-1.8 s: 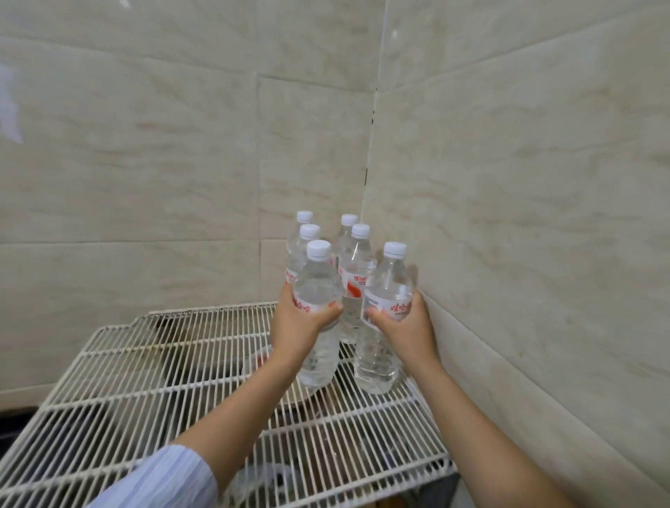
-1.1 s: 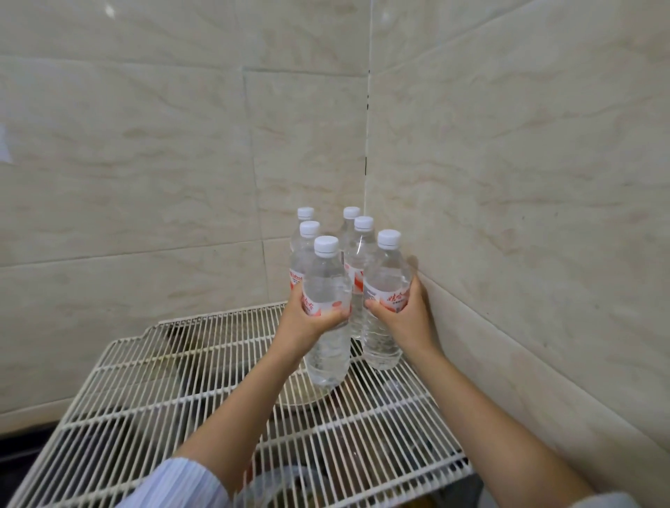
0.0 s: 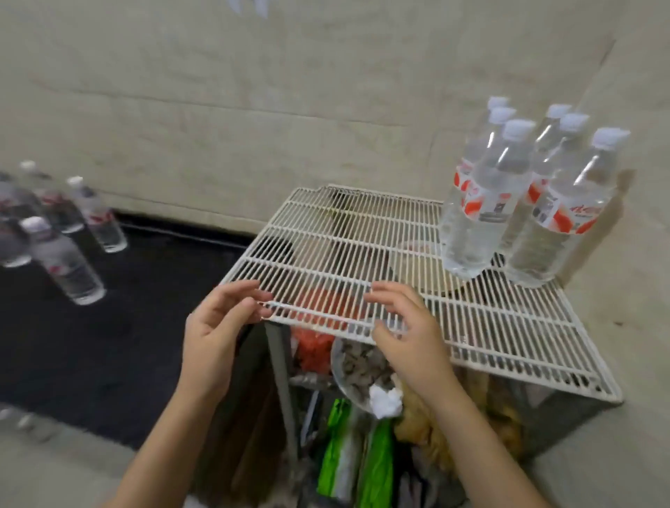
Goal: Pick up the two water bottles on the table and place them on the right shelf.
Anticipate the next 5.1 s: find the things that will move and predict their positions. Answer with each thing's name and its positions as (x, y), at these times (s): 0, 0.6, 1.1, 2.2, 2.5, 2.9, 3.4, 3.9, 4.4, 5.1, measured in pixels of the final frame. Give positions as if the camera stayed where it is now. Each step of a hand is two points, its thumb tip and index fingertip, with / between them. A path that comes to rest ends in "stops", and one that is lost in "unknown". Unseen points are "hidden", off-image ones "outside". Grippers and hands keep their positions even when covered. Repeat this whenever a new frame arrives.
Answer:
left hand: (251, 300)/(263, 286) outside unknown
right hand: (369, 318)/(354, 298) outside outside outside outside outside outside outside outside outside

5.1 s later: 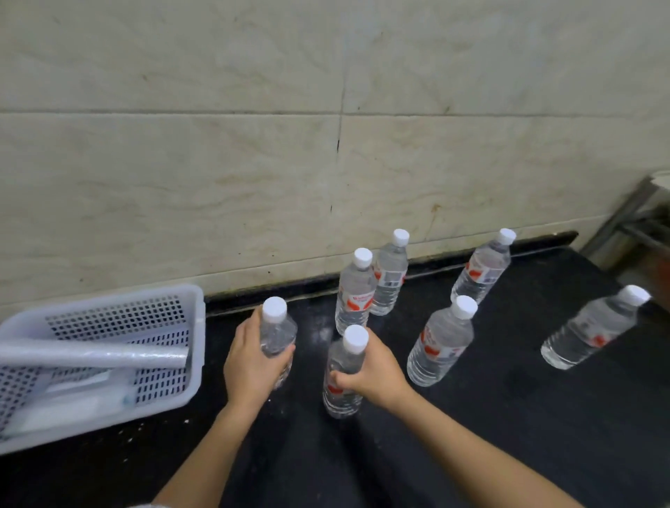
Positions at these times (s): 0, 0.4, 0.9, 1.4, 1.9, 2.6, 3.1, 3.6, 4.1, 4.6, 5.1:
clear water bottle with white cap: (276, 341) (387, 430) outside outside outside outside outside outside outside outside outside
clear water bottle with white cap: (344, 372) (492, 477) outside outside outside outside outside outside outside outside outside
left hand: (295, 345)/(260, 307) (416, 435)/(374, 368) outside outside outside outside outside outside outside outside outside
right hand: (330, 373)/(341, 340) (499, 486)/(495, 437) outside outside outside outside outside outside outside outside outside

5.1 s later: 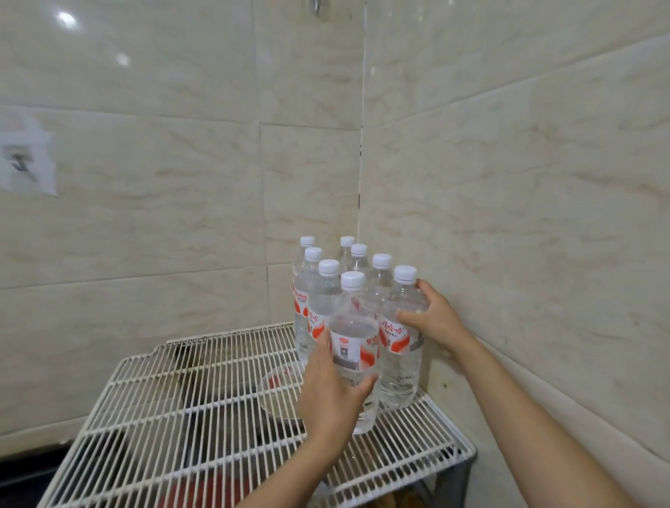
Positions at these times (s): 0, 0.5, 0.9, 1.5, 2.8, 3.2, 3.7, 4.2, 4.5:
left hand: (381, 368)/(324, 319) (381, 366)/(323, 329) (384, 373)/(308, 334) outside unknown
right hand: (393, 318)/(397, 287) (390, 313)/(401, 282) (392, 318)/(417, 284) (220, 442)/(223, 392) unknown

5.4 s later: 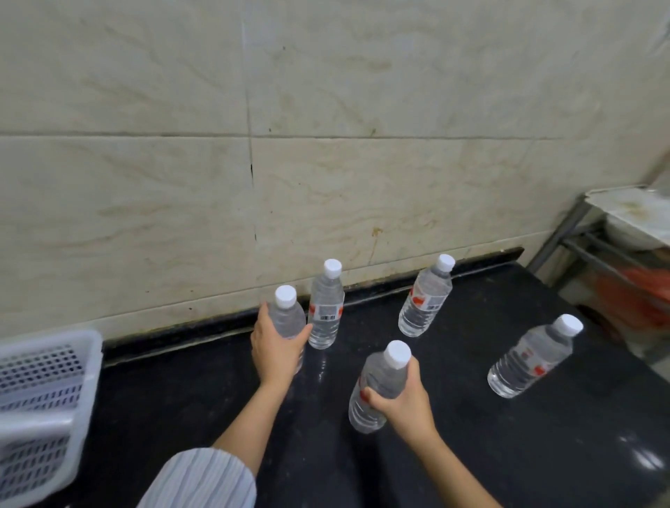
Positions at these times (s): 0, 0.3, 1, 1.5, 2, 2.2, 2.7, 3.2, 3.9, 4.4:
clear water bottle with white cap: (288, 327) (299, 362) outside outside outside outside outside outside outside outside
clear water bottle with white cap: (379, 386) (384, 399) outside outside outside outside outside outside outside outside
left hand: (313, 326)/(267, 302) (326, 369)/(291, 334) outside outside outside outside outside outside outside outside
right hand: (362, 394)/(388, 354) (369, 408)/(399, 370) outside outside outside outside outside outside outside outside

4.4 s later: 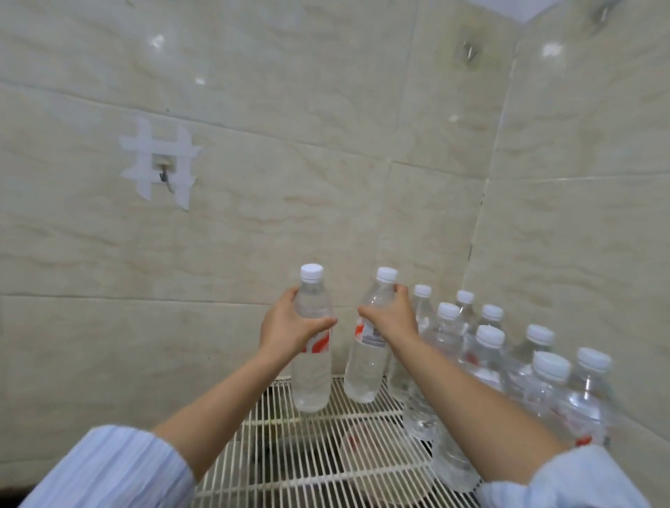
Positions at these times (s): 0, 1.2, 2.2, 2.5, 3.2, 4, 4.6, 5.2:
clear water bottle with white cap: (311, 338) (325, 337) (336, 329) (338, 335) (405, 380) hidden hidden hidden
clear water bottle with white cap: (372, 335) (381, 343) (377, 335) (380, 334) (452, 379) hidden hidden hidden
left hand: (337, 319)/(308, 290) (343, 326)/(322, 304) (349, 374)/(315, 367) (340, 390)/(327, 397) outside unknown
right hand: (356, 308)/(384, 288) (369, 338)/(403, 303) (358, 373)/(376, 359) (369, 387)/(362, 392) outside/(371, 475) unknown

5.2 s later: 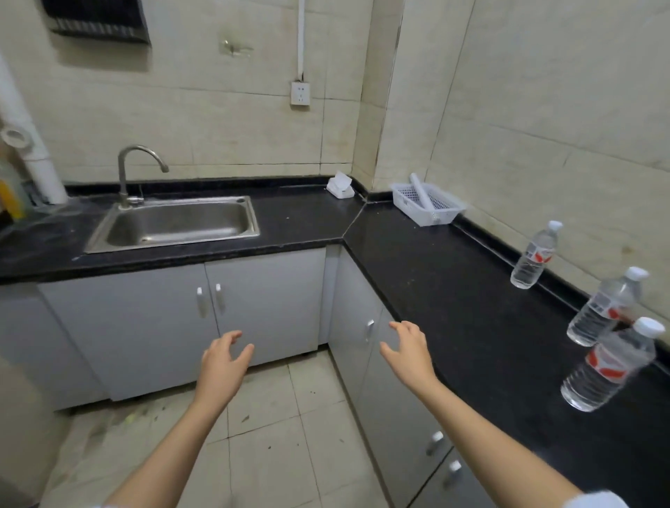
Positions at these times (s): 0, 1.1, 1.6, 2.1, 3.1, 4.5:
clear water bottle with white cap: (535, 256) (535, 256) (535, 256) (538, 256) (486, 279) outside
clear water bottle with white cap: (605, 308) (605, 308) (605, 308) (606, 309) (510, 313) hidden
left hand: (250, 345)/(242, 334) (441, 269)/(438, 264) (508, 264)/(500, 249) (548, 255)/(538, 247) (484, 279)/(492, 268) outside
right hand: (383, 340)/(390, 320) (552, 295)/(584, 306) (587, 284)/(642, 302) (593, 291)/(642, 303) (495, 294)/(530, 307) unknown

